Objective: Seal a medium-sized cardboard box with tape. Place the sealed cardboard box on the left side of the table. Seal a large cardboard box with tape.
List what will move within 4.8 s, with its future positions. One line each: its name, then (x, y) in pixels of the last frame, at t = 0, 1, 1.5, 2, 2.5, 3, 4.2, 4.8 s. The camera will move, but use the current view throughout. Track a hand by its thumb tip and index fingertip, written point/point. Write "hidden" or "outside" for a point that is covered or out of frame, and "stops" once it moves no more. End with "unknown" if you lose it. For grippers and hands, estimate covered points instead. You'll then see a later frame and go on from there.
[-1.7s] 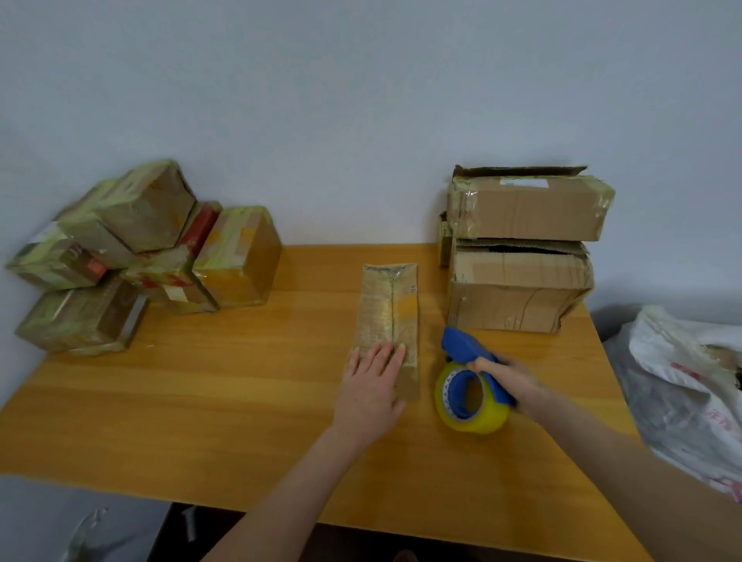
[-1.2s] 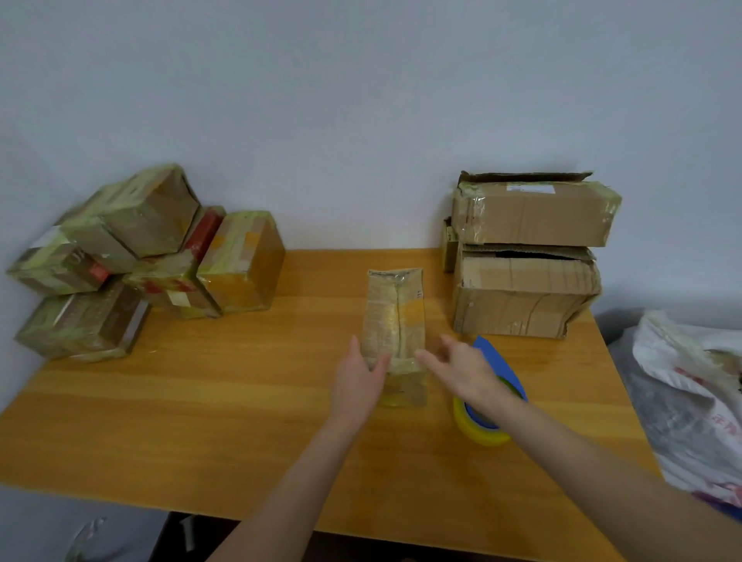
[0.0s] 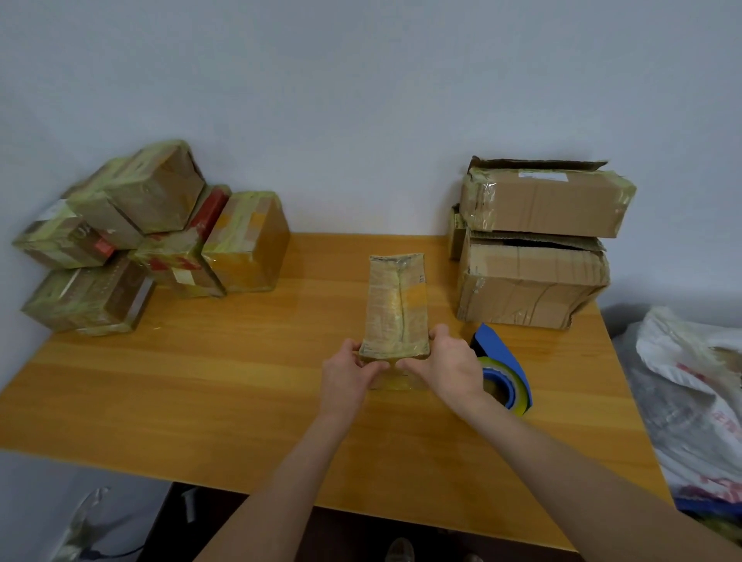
narrow taped cardboard box with orange patch: (397, 319) (399, 314) (399, 317) (295, 194) (208, 180) (220, 197) stops
wide cardboard box with white shipping label: (546, 199) (546, 199) (546, 199) (546, 199) (546, 199) (546, 199) (546, 199) (522, 211)
left hand: (387, 363)/(369, 349) (395, 334)/(373, 320) (377, 322)/(368, 326) (266, 210)/(249, 194) (177, 170)/(163, 148) (180, 177)/(183, 157) (475, 221)/(459, 203) (492, 168)/(473, 170)
right hand: (398, 361)/(434, 339) (396, 334)/(429, 329) (400, 330)/(426, 310) (298, 219)/(317, 187) (201, 176)/(218, 161) (210, 181)/(229, 184) (521, 219)/(529, 206) (589, 167)/(634, 174)

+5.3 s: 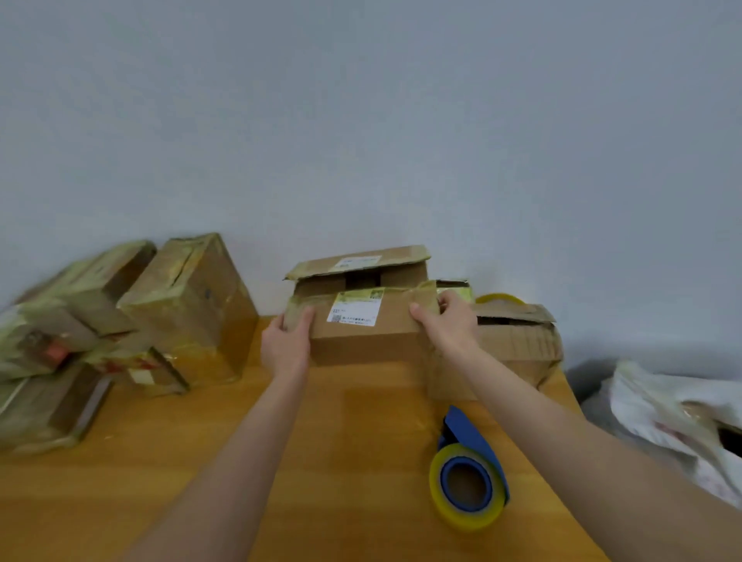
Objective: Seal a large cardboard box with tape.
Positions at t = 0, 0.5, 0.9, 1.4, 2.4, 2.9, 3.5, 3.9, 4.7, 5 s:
wide cardboard box with white shipping label: (362, 307) (357, 440) (362, 449) (362, 456) (366, 461) (368, 479) (356, 484) stops
blue tape dispenser with yellowish tape roll: (468, 472) (468, 472) (468, 472) (468, 472) (455, 411) (361, 427) (353, 435) (359, 428) (367, 440) (361, 434)
left hand: (308, 303)/(288, 311) (279, 446)/(275, 458) (321, 460)/(308, 407) (340, 489)/(328, 443) (341, 488)/(318, 433) (294, 454)/(294, 433) (306, 427)/(310, 436) (266, 429)/(267, 448) (277, 449)/(265, 425) (342, 487)/(319, 436)
right hand: (411, 300)/(426, 302) (391, 456)/(419, 429) (381, 467)/(399, 401) (385, 480)/(397, 442) (448, 410)/(459, 384) (374, 455)/(370, 412) (371, 462)/(360, 417) (368, 447)/(357, 398) (370, 460)/(367, 406) (363, 454)/(360, 396)

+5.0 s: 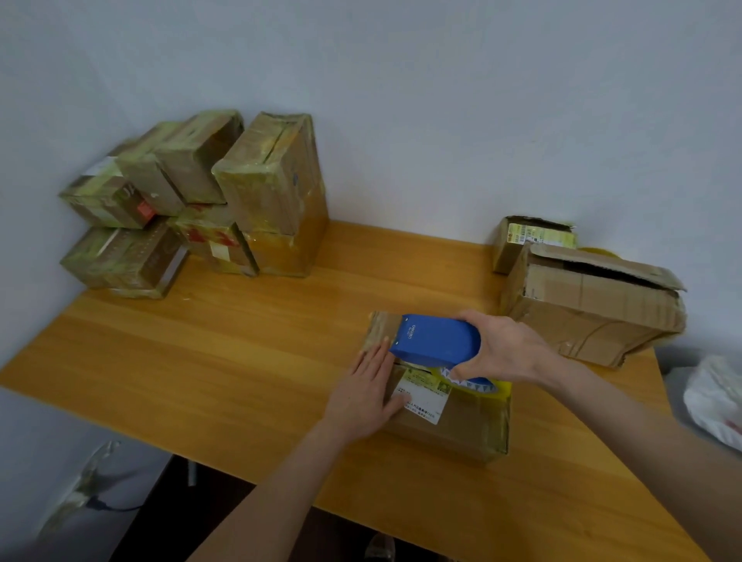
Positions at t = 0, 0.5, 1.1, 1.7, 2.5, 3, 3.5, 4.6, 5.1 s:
wide cardboard box with white shipping label: (431, 394) (433, 389) (422, 385) (420, 382) (405, 372) (405, 371) (406, 370) (406, 363) (411, 333)
blue tape dispenser with yellowish tape roll: (448, 350) (493, 369) (477, 366) (506, 381) (522, 376) (516, 394) (548, 410) (531, 415) (555, 389)
left hand: (412, 393)/(391, 343) (414, 395)/(395, 344) (422, 411)/(403, 348) (412, 402)/(397, 347) (430, 397)/(411, 346) (453, 397)/(440, 347) (455, 410)/(445, 360) (472, 424)/(469, 364) (430, 408)/(447, 359)
right hand: (445, 369)/(447, 315) (486, 376)/(474, 331) (464, 380)/(470, 323) (496, 389)/(497, 344) (516, 385)/(505, 334) (512, 415)/(509, 359) (556, 434)/(539, 375) (529, 427)/(514, 372) (545, 395)/(542, 360)

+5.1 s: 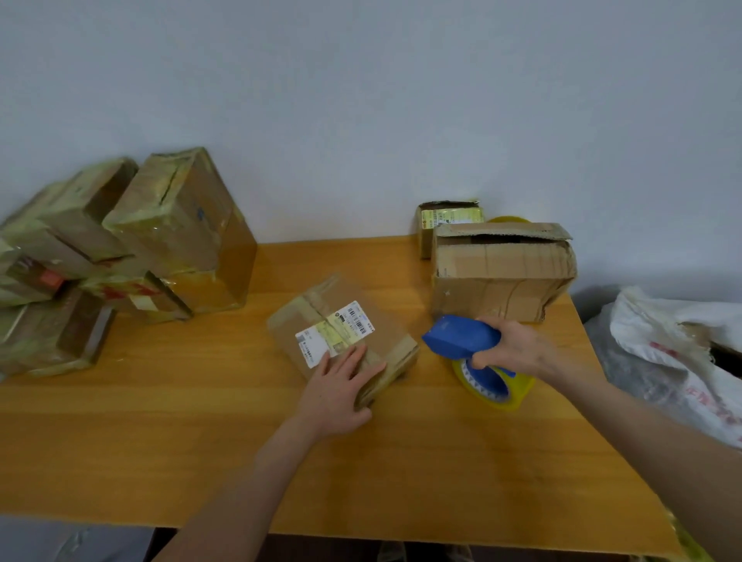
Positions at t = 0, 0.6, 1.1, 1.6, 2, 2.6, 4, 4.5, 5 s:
wide cardboard box with white shipping label: (342, 338) (374, 321) stops
blue tape dispenser with yellowish tape roll: (478, 357) (465, 335) (446, 325) (414, 355) (460, 368) (487, 376) (497, 388) (472, 390) (481, 408)
left hand: (375, 406)/(384, 354) (379, 380)/(383, 331) (364, 314)/(361, 324) (359, 334)/(357, 347) (299, 354)/(298, 366) (304, 357)/(303, 367) (394, 401)/(411, 355) stops
right hand: (470, 365)/(467, 332) (462, 344)/(467, 305) (458, 346)/(445, 309) (423, 380)/(407, 322) (472, 390)/(451, 340) (500, 400)/(482, 347) (511, 408)/(480, 348) (473, 401)/(450, 351) (474, 416)/(456, 372)

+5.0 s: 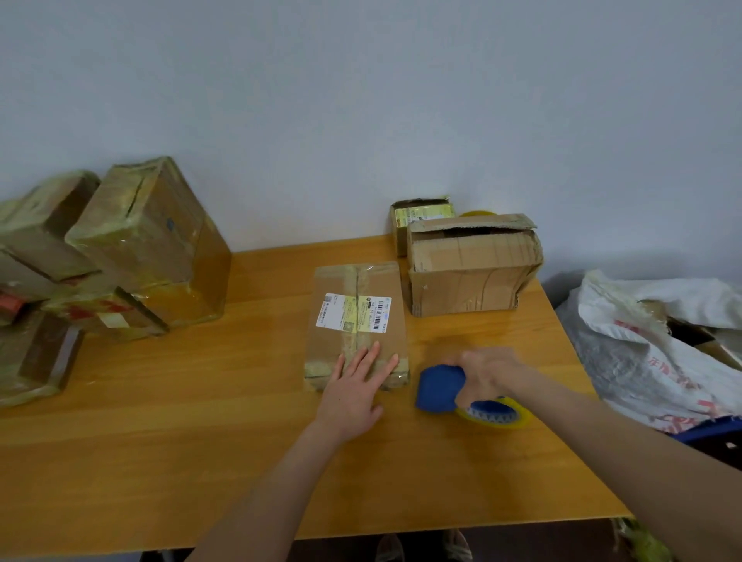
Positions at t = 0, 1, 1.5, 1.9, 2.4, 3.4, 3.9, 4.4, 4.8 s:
wide cardboard box with white shipping label: (357, 323) (352, 322) (352, 324) (353, 322) (354, 318) (305, 314) (337, 320) (349, 322) (352, 328)
blue tape dispenser with yellowish tape roll: (464, 394) (463, 358) (463, 358) (463, 358) (463, 358) (463, 358) (463, 358) (460, 364) (448, 364)
left hand: (380, 399)/(396, 350) (366, 403)/(359, 355) (316, 376)/(305, 364) (340, 380)/(300, 356) (323, 379)/(299, 332) (287, 350)/(269, 320) (336, 350)/(306, 313) (345, 384)/(344, 337) (346, 390)/(345, 343)
right hand: (458, 402)/(439, 362) (364, 397)/(370, 350) (395, 373)/(402, 338) (366, 386)/(388, 344) (396, 375)/(383, 345) (356, 382)/(340, 352) (361, 344)/(379, 310) (471, 374)/(494, 379) (449, 365)/(463, 363)

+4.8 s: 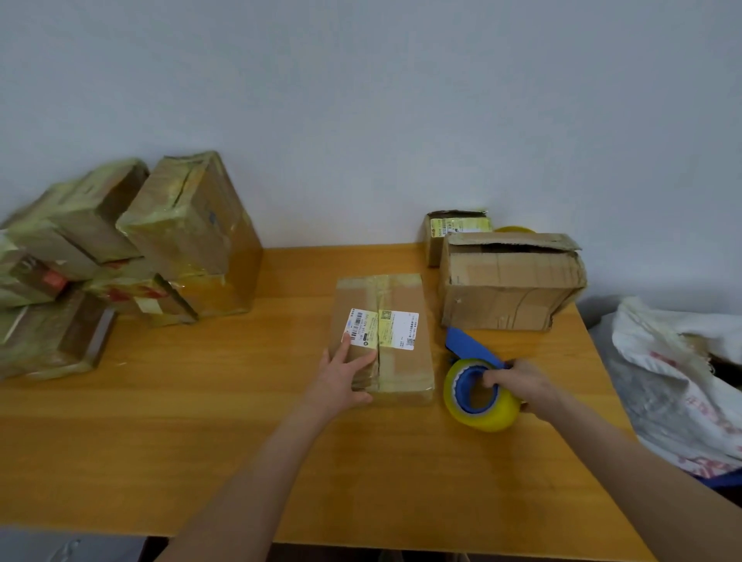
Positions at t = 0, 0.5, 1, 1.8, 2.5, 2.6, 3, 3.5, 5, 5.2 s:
blue tape dispenser with yellowish tape roll: (480, 382) (487, 330) (441, 359) (481, 379) (492, 382) (492, 382) (478, 389) (473, 392) (505, 400) (499, 383)
left hand: (372, 398)/(374, 350) (382, 315)/(378, 323) (380, 345)/(380, 347) (308, 374)/(306, 378) (315, 377)/(313, 381) (316, 379)/(315, 383) (320, 383)/(318, 387) (298, 390)/(297, 377) (407, 415)/(415, 369) (410, 414)/(416, 366)
right hand: (479, 383)/(494, 383) (507, 357)/(490, 316) (466, 387)/(442, 339) (494, 400)/(469, 346) (505, 402)/(483, 354) (503, 402)/(481, 355) (492, 412)/(471, 360) (482, 412)/(469, 362) (491, 407)/(489, 379) (481, 373)/(489, 362)

